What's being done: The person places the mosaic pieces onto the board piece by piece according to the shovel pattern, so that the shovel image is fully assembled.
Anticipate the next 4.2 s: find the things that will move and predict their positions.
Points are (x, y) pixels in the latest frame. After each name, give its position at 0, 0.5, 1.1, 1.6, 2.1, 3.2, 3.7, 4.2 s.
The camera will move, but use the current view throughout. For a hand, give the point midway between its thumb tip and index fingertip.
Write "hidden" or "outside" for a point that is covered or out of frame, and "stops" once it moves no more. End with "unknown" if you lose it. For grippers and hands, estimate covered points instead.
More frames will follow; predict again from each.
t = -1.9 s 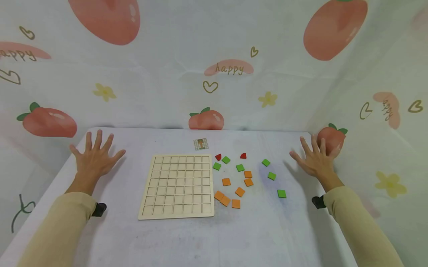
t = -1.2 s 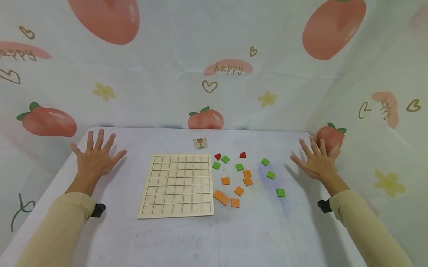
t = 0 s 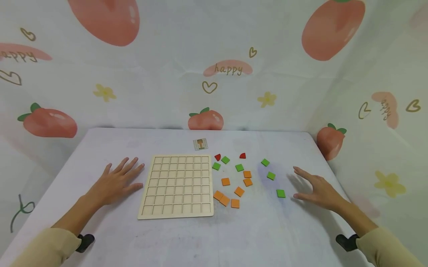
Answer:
green square tile: (281, 194) (281, 194) (281, 193) (274, 192) (253, 193) (203, 200) (189, 205) (187, 208)
right hand: (293, 183) (286, 191) (282, 193) (274, 193) (252, 194) (199, 202) (185, 206) (183, 209)

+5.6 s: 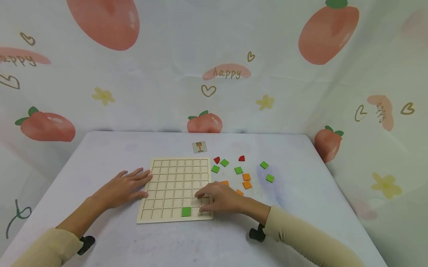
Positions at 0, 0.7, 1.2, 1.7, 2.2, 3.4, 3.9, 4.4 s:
green square tile: (270, 178) (270, 178) (270, 178) (270, 178) (259, 175) (197, 190) (181, 205) (176, 210)
right hand: (195, 205) (255, 176) (271, 178) (270, 178) (259, 174) (194, 192) (177, 206) (171, 212)

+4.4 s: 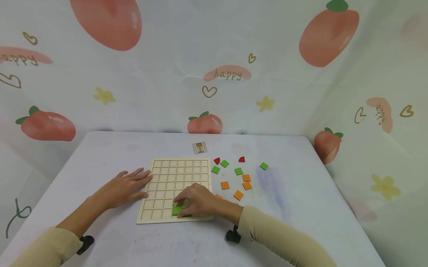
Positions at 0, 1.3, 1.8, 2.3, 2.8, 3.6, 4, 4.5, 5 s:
green square tile: (263, 166) (263, 166) (263, 166) (263, 166) (264, 166) (246, 167) (217, 172) (188, 189) (175, 204)
right hand: (172, 212) (178, 209) (236, 169) (258, 165) (265, 165) (245, 165) (215, 172) (185, 188) (171, 206)

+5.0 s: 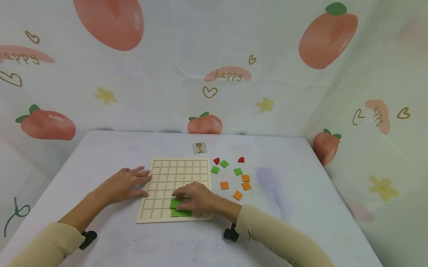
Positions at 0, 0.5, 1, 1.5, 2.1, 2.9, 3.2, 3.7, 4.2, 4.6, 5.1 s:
green square tile: (175, 203) (169, 210) (166, 212) stops
orange square tile: (245, 178) (245, 178) (245, 178) (245, 178) (245, 178) (245, 178) (245, 178) (246, 178) (246, 178) (244, 174) (220, 176)
right hand: (171, 205) (165, 211) (162, 214) (162, 214) (167, 211) (237, 180) (246, 177) (247, 177) (246, 177) (244, 174) (219, 176)

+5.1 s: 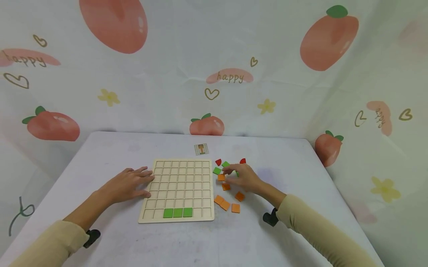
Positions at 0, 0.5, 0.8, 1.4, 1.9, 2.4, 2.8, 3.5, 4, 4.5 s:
orange square tile: (222, 177) (196, 190) (188, 198) (181, 202) stops
orange square tile: (248, 187) (248, 187) (248, 187) (248, 187) (248, 187) (248, 187) (248, 187) (248, 187) (247, 187) (236, 181)
right hand: (221, 177) (195, 190) (186, 198) (178, 202) (176, 203) (182, 201) (210, 190) (245, 188) (247, 186) (235, 181)

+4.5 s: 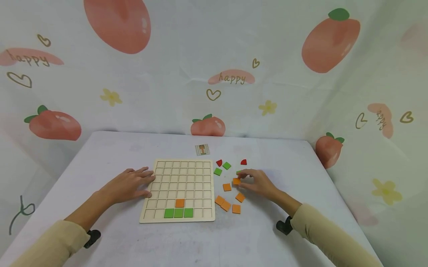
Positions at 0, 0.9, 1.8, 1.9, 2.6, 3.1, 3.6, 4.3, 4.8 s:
orange square tile: (237, 182) (193, 187) (180, 194) stops
right hand: (236, 182) (190, 187) (178, 195) (178, 195) (188, 191) (223, 191) (240, 195) stops

